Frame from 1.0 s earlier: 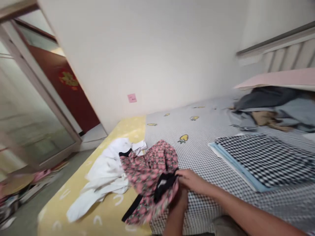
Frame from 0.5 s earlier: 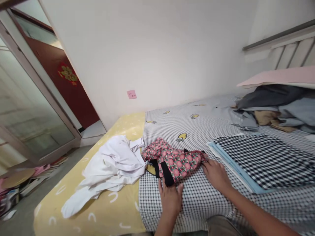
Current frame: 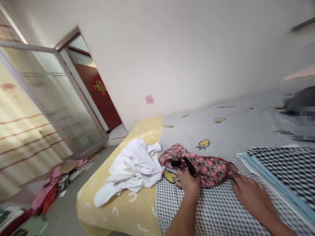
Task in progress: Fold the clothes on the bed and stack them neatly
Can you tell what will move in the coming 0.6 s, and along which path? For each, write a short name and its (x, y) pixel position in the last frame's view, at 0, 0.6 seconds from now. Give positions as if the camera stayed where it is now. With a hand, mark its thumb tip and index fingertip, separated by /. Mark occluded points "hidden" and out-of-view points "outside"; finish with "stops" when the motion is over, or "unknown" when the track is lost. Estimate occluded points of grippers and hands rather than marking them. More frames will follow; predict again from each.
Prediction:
pink floral garment with black trim: (197, 168) (143, 143)
left hand: (199, 175)/(189, 168) (121, 136)/(118, 135)

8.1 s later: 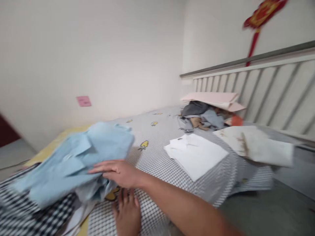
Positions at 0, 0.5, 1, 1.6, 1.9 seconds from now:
black and white checkered shirt: (27, 210) (27, 210) (27, 210) (99, 216) (97, 208)
light blue collared shirt: (76, 161) (65, 211) (65, 211) (135, 177) (135, 177)
left hand: (134, 200)/(134, 189) (141, 206)/(135, 193) outside (148, 215)/(146, 220) (120, 222)/(130, 205)
right hand: (104, 174)/(92, 168) (159, 177)/(155, 171) (158, 175)/(155, 172) (158, 173)/(155, 170) (159, 173)/(156, 171)

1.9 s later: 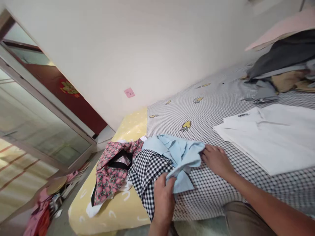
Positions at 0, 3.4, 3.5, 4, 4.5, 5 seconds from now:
black and white checkered shirt: (148, 174) (111, 186) stops
light blue collared shirt: (177, 155) (92, 171) stops
white shirt with dark label: (271, 136) hidden hidden (154, 183) (141, 174) (147, 169)

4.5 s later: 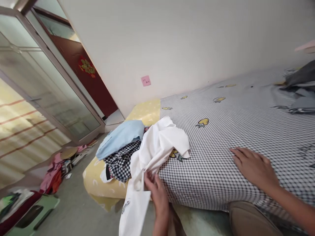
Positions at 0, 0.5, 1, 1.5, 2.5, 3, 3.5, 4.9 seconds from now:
white shirt with dark label: (153, 156) (157, 154) (171, 170) (132, 129) stops
left hand: (155, 177)/(150, 171) (152, 170)/(148, 170) (148, 149)/(155, 152) (127, 144)/(123, 141) (171, 148)/(174, 148) (176, 148)/(181, 153) (176, 148)/(184, 157) (177, 148)/(181, 160)
right hand: (235, 156)/(231, 149) (235, 157)/(230, 150) (236, 157)/(230, 150) (234, 155)/(230, 149) (235, 154)/(232, 148) (234, 155)/(230, 150) (218, 150)/(215, 154) (231, 149)/(230, 163)

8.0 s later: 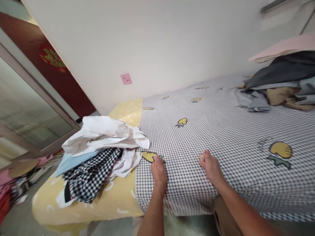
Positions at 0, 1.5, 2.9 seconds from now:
left hand: (155, 155)/(161, 168) (155, 155)/(162, 168) (161, 166)/(165, 172)
right hand: (206, 150)/(207, 166) (204, 147)/(206, 164) (194, 153)/(198, 162)

